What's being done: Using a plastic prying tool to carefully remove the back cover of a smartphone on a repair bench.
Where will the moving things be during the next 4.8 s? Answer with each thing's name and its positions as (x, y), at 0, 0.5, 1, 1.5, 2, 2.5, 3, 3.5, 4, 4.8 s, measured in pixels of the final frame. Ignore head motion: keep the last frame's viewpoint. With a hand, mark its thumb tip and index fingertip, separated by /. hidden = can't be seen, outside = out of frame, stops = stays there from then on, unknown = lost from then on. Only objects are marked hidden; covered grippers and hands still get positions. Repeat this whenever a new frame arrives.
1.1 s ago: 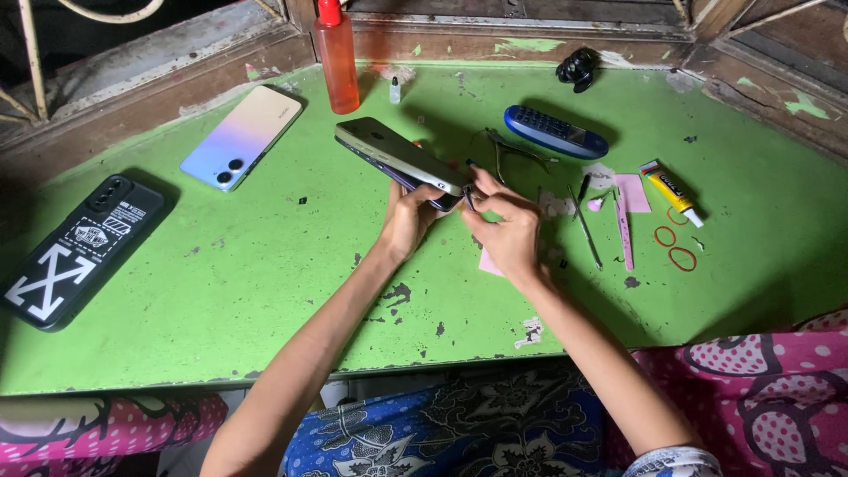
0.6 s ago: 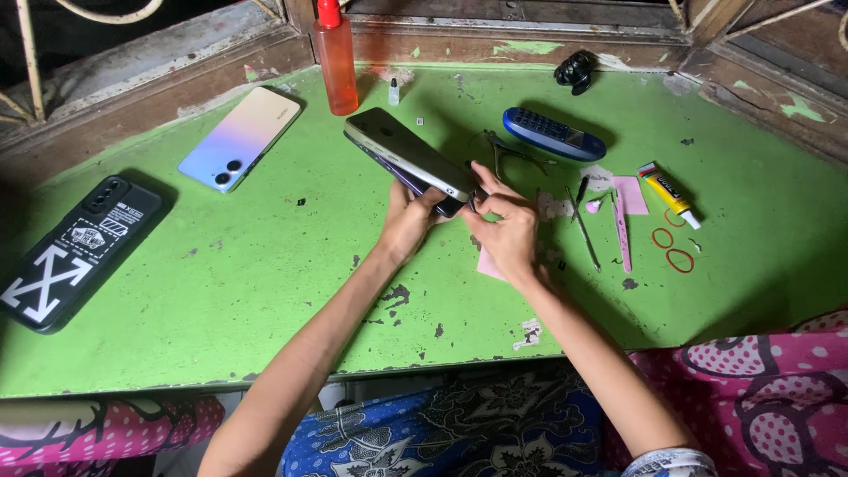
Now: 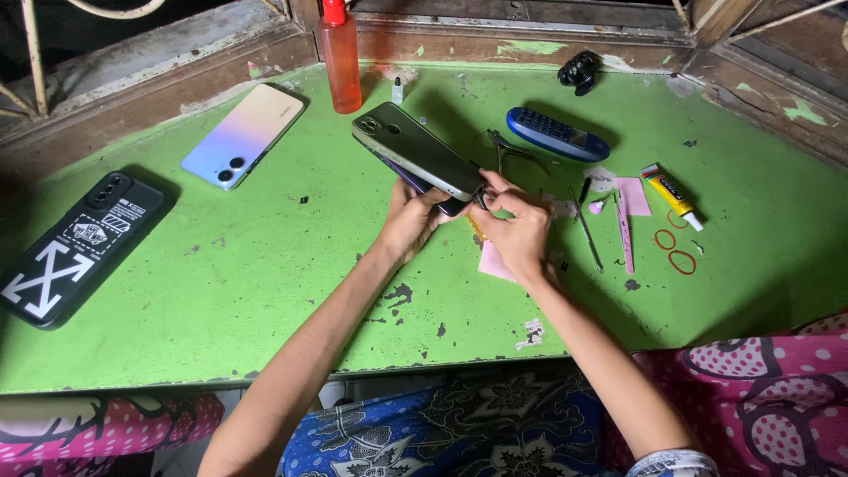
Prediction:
blue plastic prying tool: (481, 199) (478, 193) (469, 196) (474, 180) (479, 188) (484, 190) (484, 196) (483, 197) (474, 203) (471, 200)
left hand: (460, 185)/(449, 169) (461, 185)/(447, 169) (451, 183)/(440, 170) (443, 189)/(438, 174) (437, 188)/(429, 169) (437, 189)/(437, 177) (443, 186)/(440, 178) (435, 190)/(450, 178) (433, 194)/(449, 178) (440, 191)/(435, 176)
right hand: (478, 203)/(486, 210) (478, 194)/(486, 207) (470, 200)/(471, 199) (480, 193)/(472, 187) (481, 196)/(476, 201) (484, 196)/(483, 206) (487, 199)/(482, 206) (483, 198)/(483, 216) (478, 197)/(476, 213) (479, 198)/(473, 213)

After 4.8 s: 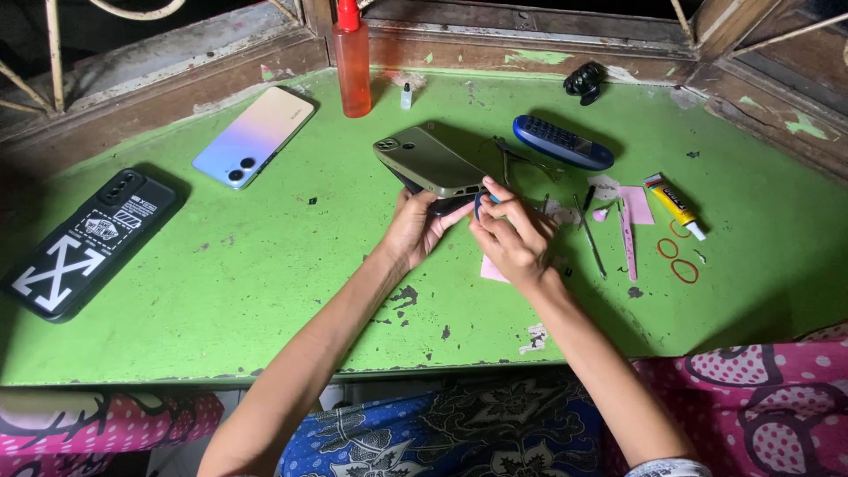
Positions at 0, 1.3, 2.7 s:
smartphone with olive green back cover: (428, 163) (462, 179) (482, 175)
left hand: (447, 195)/(443, 181) (454, 220)/(469, 196) (430, 190)/(442, 175)
right hand: (487, 203)/(482, 217) (499, 186)/(500, 199) (523, 184)/(518, 201)

